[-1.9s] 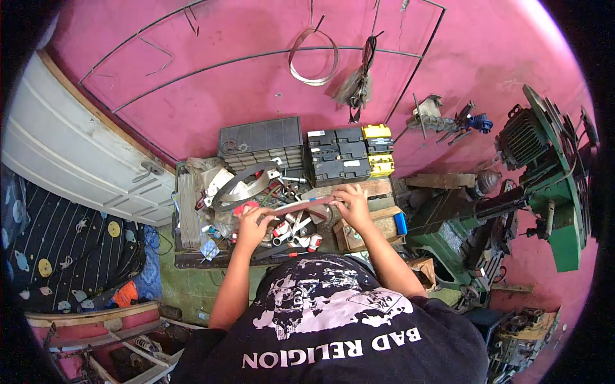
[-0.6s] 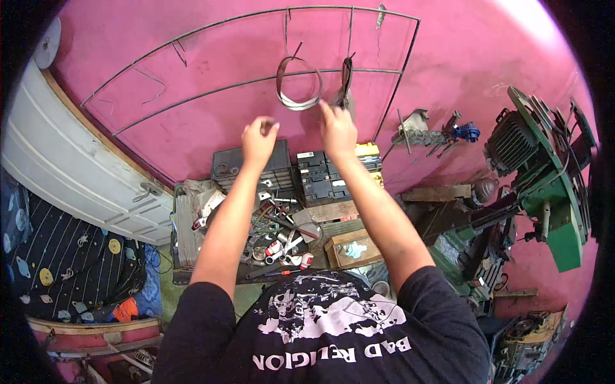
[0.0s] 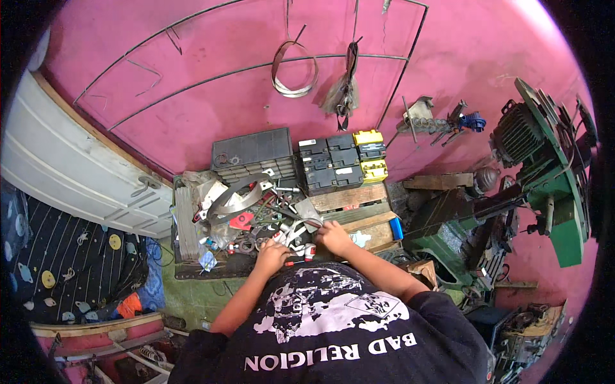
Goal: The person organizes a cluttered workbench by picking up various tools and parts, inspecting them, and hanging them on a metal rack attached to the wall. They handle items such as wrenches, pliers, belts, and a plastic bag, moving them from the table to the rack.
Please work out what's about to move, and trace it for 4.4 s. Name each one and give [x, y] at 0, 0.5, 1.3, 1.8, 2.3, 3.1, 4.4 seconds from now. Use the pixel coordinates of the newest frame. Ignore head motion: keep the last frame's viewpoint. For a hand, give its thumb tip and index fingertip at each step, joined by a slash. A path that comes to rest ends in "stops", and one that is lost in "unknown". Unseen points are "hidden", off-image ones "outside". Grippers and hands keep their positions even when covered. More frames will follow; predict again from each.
reddish sanding belt with white lining: [307, 224] [310, 211] [298, 77] [301, 68] stops
dark brown sanding belt: hidden hidden [309, 220] [309, 220] [309, 220] [292, 214] [293, 213]
left hand: [288, 257]/[288, 251] [295, 225]/[293, 217] [252, 91]/[245, 83] [276, 76]/[273, 71] [285, 144]/[282, 136] [274, 238]/[271, 227] [294, 221]/[291, 208]
right hand: [322, 241]/[321, 240] [315, 229]/[304, 209] [347, 59]/[355, 55] [325, 66]/[324, 62] [321, 122]/[322, 107] [307, 224]/[304, 213] [299, 221]/[298, 218]

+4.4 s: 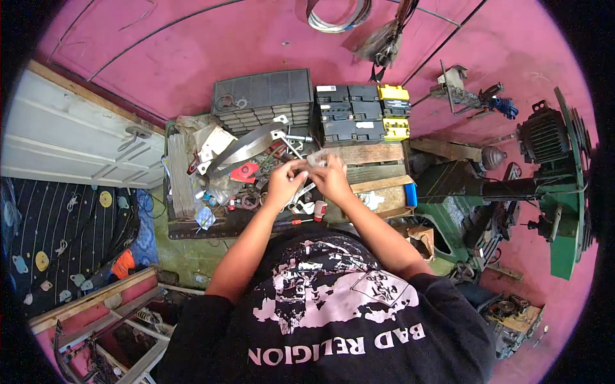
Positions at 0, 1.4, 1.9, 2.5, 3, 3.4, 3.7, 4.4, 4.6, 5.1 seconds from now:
dark brown sanding belt: [307, 167] [342, 152] [344, 151] [341, 146] [343, 141] [341, 155] [369, 95] outside [339, 3] [342, 2]
left hand: [306, 176]/[303, 160] [298, 150]/[298, 150] [314, 146]/[306, 149] [295, 135]/[303, 141] [318, 155]/[312, 143] [306, 149]/[307, 145] [301, 93]/[299, 84] outside [306, 16]/[292, 10] [285, 137]/[282, 130]
right hand: [310, 176]/[310, 172] [375, 135]/[365, 145] [370, 138]/[347, 140] [356, 151]/[352, 139] [362, 143]/[351, 144] [365, 142]/[356, 147] [405, 98]/[398, 91] [363, 7]/[368, 3] [360, 19]/[363, 12] [329, 125]/[331, 114]

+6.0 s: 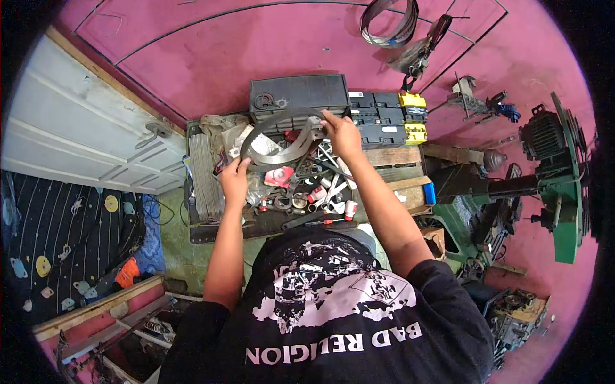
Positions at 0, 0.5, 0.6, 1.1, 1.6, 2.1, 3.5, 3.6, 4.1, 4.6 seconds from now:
black toothed drive belt: [283, 137] [303, 174] [309, 178] [330, 187] [393, 143] [450, 54] [427, 46] stops
U-shaped metal strap: [285, 146] [285, 146] [285, 146] [285, 146] [285, 146] [285, 146] [285, 146] [285, 146] [282, 137] [281, 105]
left hand: [248, 159]/[244, 157] [260, 162]/[260, 169] [268, 170]/[267, 174] [286, 188]/[284, 189] [337, 141]/[329, 133] [393, 31]/[387, 31] [265, 211]/[251, 207] [264, 206]/[252, 201] [258, 202]/[254, 197] [235, 175]/[233, 171]
right hand: [322, 124]/[323, 114] [339, 143]/[340, 138] [345, 152]/[346, 148] [364, 175]/[366, 167] [430, 142]/[432, 131] [479, 48]/[479, 43] [334, 170]/[328, 148] [329, 166]/[322, 146] [331, 149]/[330, 147] [334, 136]/[333, 133]

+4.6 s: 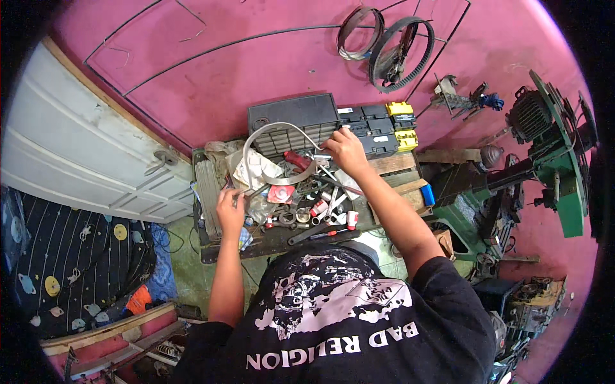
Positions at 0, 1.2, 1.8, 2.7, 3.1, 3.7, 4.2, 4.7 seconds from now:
U-shaped metal strap: [276, 126] [371, 13] [364, 8] stops
U-shaped metal strap: [290, 180] [290, 180] [290, 180] [296, 199] [332, 188] [388, 65] [361, 1] [364, 7]
left hand: [240, 195]/[238, 191] [295, 66]/[294, 61] [273, 149]/[265, 132] [272, 200]/[272, 194] [302, 197]/[304, 176] [339, 115]/[327, 97] [321, 36]/[312, 37] [298, 100]/[287, 84]
right hand: [327, 150]/[326, 147] [409, 77]/[411, 73] [381, 124]/[389, 105] [320, 192]/[317, 186] [362, 194]/[362, 177] [424, 103]/[420, 92] [396, 25]/[390, 31] [399, 76]/[407, 62]

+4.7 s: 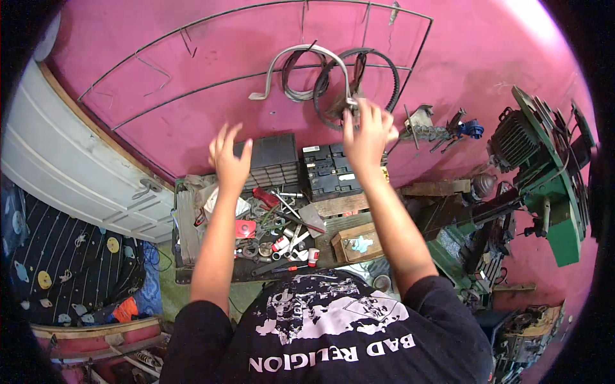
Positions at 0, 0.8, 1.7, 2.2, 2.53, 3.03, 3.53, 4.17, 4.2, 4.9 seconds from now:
clear plastic bag with black and red header: hidden [233, 239] [231, 238] [237, 235] [246, 246] [275, 224] [320, 215] [368, 101] [368, 99] [359, 97]
left hand: [251, 144]/[240, 129] [224, 254]/[216, 247] [223, 243]/[229, 248] [224, 232]/[230, 236] [237, 244]/[238, 244] [255, 247]/[256, 243] [290, 213]/[291, 206] [329, 63]/[334, 64] [329, 61]/[333, 64] [326, 65]/[320, 77]
right hand: [345, 115]/[353, 99] [251, 255]/[247, 243] [240, 240]/[238, 238] [247, 239]/[239, 236] [271, 264]/[262, 259] [300, 237]/[316, 212] [352, 205]/[350, 197] [401, 69]/[395, 67] [400, 68]/[394, 66] [380, 69]/[378, 68]

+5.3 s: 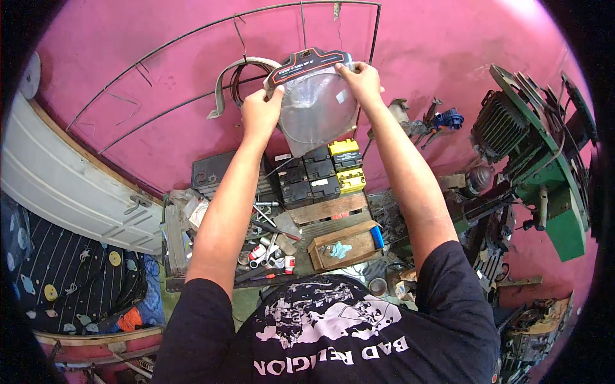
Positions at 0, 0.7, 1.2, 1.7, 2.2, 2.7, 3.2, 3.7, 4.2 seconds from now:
tap wrench with red handles: [279, 231] [279, 231] [279, 231] [279, 231] [281, 229] [261, 239] [288, 239] [361, 205] [415, 116]
left hand: [280, 87]/[275, 95] [217, 257]/[211, 251] [235, 255]/[229, 245] [243, 259]/[238, 246] [249, 252]/[242, 239] [260, 250]/[257, 236] [279, 253]/[278, 242] [339, 241]/[348, 232] [421, 111]/[421, 100]
right hand: [339, 66]/[347, 68] [299, 257]/[296, 247] [262, 236]/[252, 224] [285, 237]/[287, 228] [281, 230]/[280, 224] [282, 242]/[273, 235] [311, 241]/[303, 232] [371, 204]/[370, 201] [402, 125]/[408, 116]

